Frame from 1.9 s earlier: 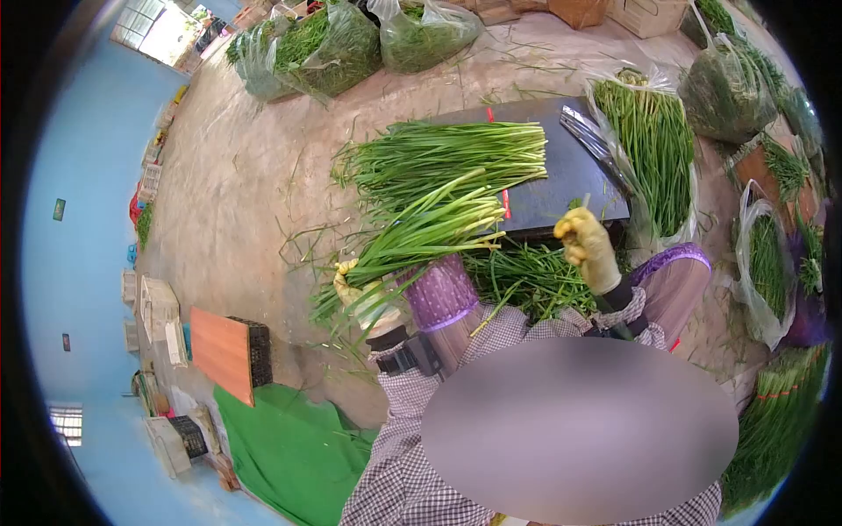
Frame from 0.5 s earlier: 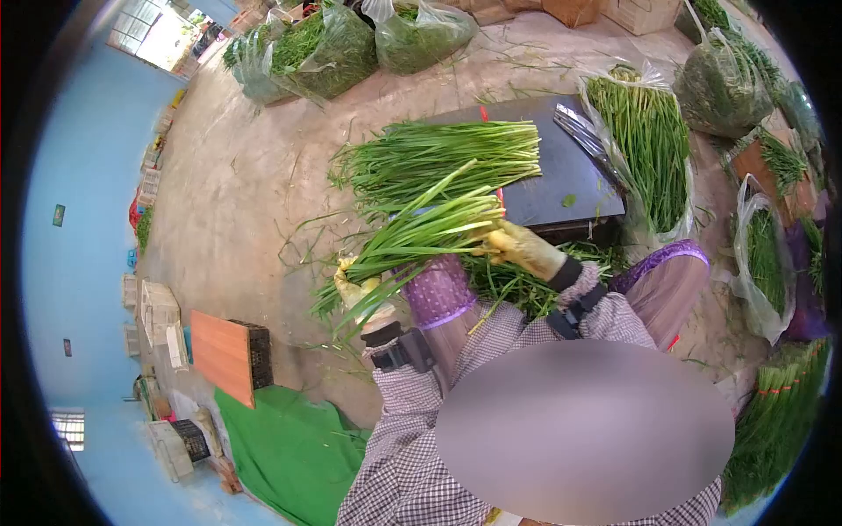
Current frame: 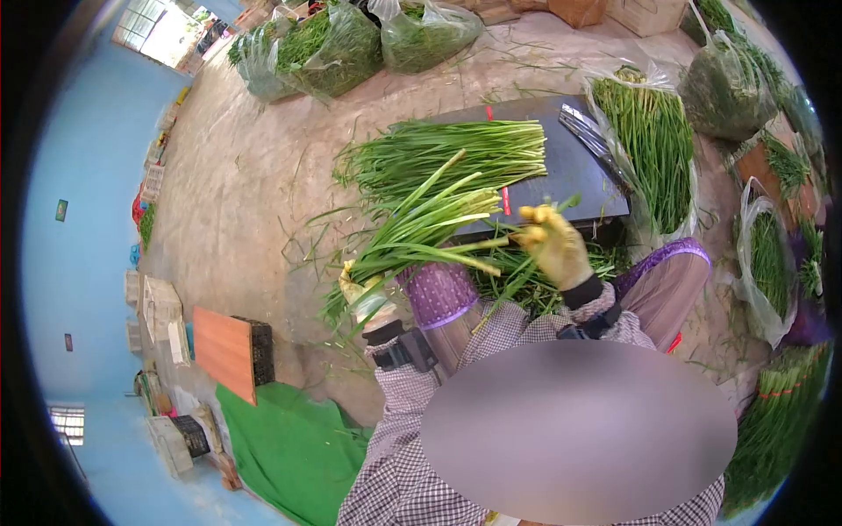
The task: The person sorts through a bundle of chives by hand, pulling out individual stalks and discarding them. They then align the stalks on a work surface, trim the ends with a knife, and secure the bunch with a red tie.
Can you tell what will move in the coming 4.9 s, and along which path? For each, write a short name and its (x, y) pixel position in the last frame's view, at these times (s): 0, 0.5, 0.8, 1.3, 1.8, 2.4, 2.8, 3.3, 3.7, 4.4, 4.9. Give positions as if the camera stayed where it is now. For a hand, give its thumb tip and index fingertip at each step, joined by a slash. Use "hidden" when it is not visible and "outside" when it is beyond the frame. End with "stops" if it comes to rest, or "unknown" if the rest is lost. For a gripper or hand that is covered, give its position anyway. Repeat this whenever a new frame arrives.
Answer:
handful of chives: (413, 233) (415, 230) (416, 231) (415, 230) (414, 232) (415, 228) (414, 233) (413, 234) (419, 238) (414, 254) (416, 252)
left hand: (372, 264)/(352, 260) (367, 263)/(348, 260) (363, 263)/(350, 260) (368, 262)/(354, 262) (370, 264)/(352, 262) (372, 263)/(353, 261) (361, 263)/(351, 260) (368, 265)/(353, 262) (362, 266)/(351, 261) (334, 272)/(335, 270) (335, 275)/(334, 273)
right hand: (552, 211)/(543, 219) (465, 225)/(470, 234) (477, 223)/(472, 227) (464, 224)/(462, 230) (582, 229)/(580, 233) (490, 216)/(480, 211) (579, 238)/(581, 236) (476, 254)/(470, 256) (492, 236)/(485, 238) (485, 252)/(475, 244) (463, 268)/(455, 256)

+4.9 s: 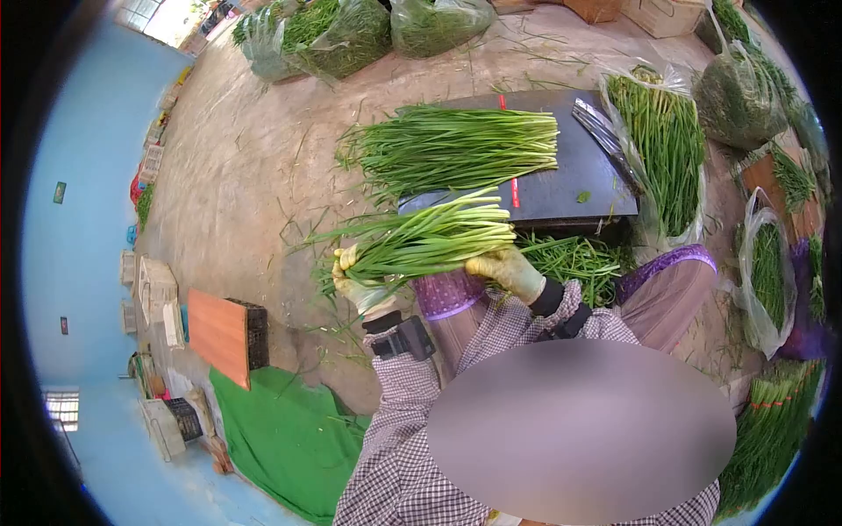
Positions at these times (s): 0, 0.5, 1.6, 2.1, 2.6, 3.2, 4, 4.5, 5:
handful of chives: (424, 241) (421, 238) (424, 237) (425, 240) (424, 246) (421, 259) (426, 262) (398, 260) (400, 253)
left hand: (338, 261)/(336, 259) (341, 263)/(341, 261) (338, 261)/(338, 257) (342, 260)/(343, 258) (342, 264)/(340, 260) (330, 263)/(333, 261) (327, 270)/(330, 271) (347, 257)/(349, 253) (363, 214)/(373, 216)
right hand: (473, 260)/(465, 247) (490, 255)/(482, 258) (486, 246)/(478, 235) (491, 251)/(481, 233) (579, 239)/(582, 243) (490, 253)/(482, 244) (563, 234)/(547, 240) (688, 237)/(669, 216) (674, 335)/(678, 324)

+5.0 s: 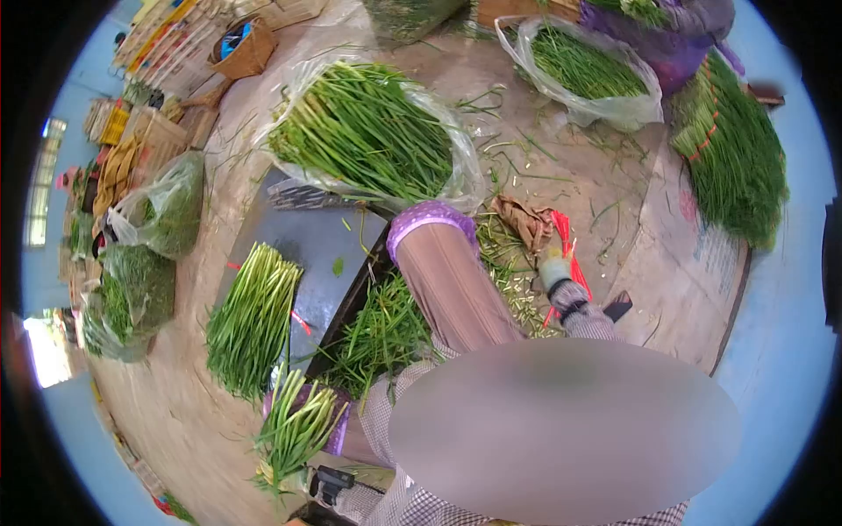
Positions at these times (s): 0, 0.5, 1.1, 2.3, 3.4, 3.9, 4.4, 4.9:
handful of chives: (292, 434) (295, 433) (279, 443) (288, 462) (284, 457) (266, 451) (263, 411) (260, 362)
brown rag: (522, 220) (513, 213) (436, 251) (304, 422) (461, 229) hidden hidden hidden
left hand: (250, 440)/(256, 434) (239, 443)/(249, 439) (246, 488)/(244, 480) (264, 494)/(263, 489) (264, 495)/(261, 490) (224, 464)/(220, 460) (222, 426)/(219, 406) (304, 393)/(306, 378)
right hand: (537, 249)/(531, 234) (524, 224)/(534, 204) (447, 267)/(425, 235) (328, 427)/(307, 431) (486, 245)/(453, 217) (287, 438)/(277, 426) (323, 405)/(321, 403) (326, 371)/(313, 355)

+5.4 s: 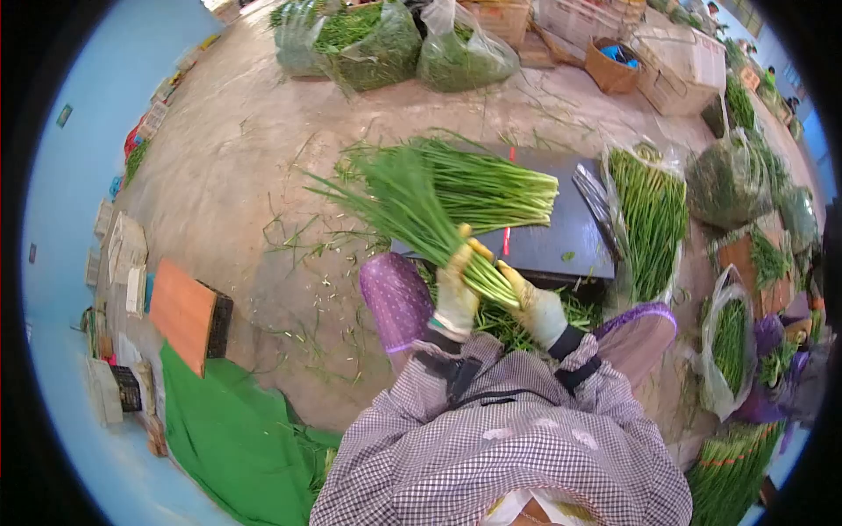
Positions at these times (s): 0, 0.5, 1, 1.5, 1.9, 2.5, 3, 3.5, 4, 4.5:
handful of chives: (418, 217) (405, 201) (439, 182) (458, 171) (500, 107) (428, 92) (456, 162) hidden hidden hidden
left hand: (464, 249)/(464, 230) (454, 224)/(455, 204) (412, 195)/(457, 174) (409, 213)/(446, 200) (424, 223)/(441, 212) (425, 196)/(438, 189) (464, 173)/(476, 168) (477, 169)/(491, 168) stops
right hand: (511, 303)/(510, 272) (491, 272)/(490, 225) (508, 236)/(498, 205) (532, 229)/(518, 215) (563, 188)/(556, 152) (507, 125)/(490, 80) (542, 188)/(521, 161) (505, 211)/(502, 180) (478, 190)/(481, 194) (648, 220)/(652, 214)

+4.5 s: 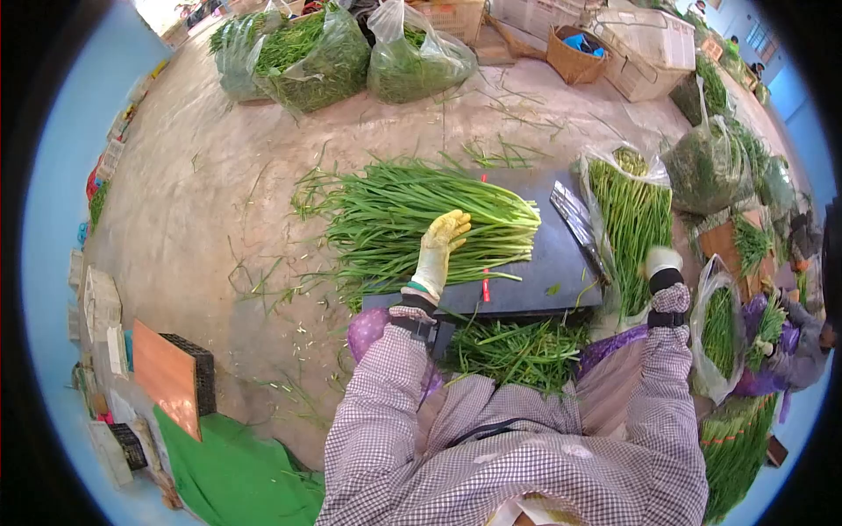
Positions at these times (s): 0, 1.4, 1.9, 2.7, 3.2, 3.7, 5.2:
left hand: (449, 219)/(459, 212) (489, 253)/(469, 202) (490, 257)/(475, 190) (484, 250)/(475, 187) unknown
right hand: (636, 242)/(639, 234) (485, 186)/(501, 188) (482, 209)/(487, 207) (499, 241)/(490, 198) (500, 226)/(497, 224) (497, 231)/(506, 225) (486, 203)/(486, 200)

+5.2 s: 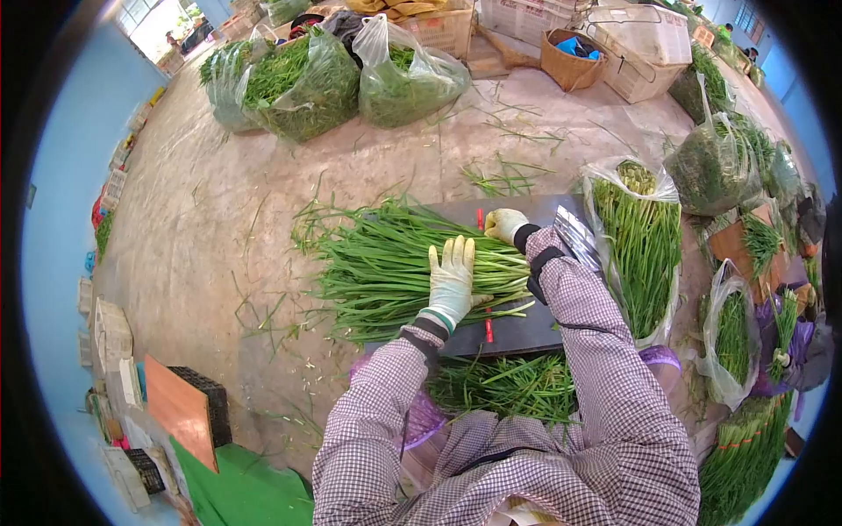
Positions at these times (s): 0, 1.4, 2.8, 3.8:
left hand: (488, 300)/(468, 241) (486, 270)/(468, 213) (480, 304)/(467, 247) (470, 280)/(461, 252)
right hand: (486, 235)/(486, 232) (494, 284)/(480, 244) (499, 304)/(474, 237) (493, 305)/(483, 246)

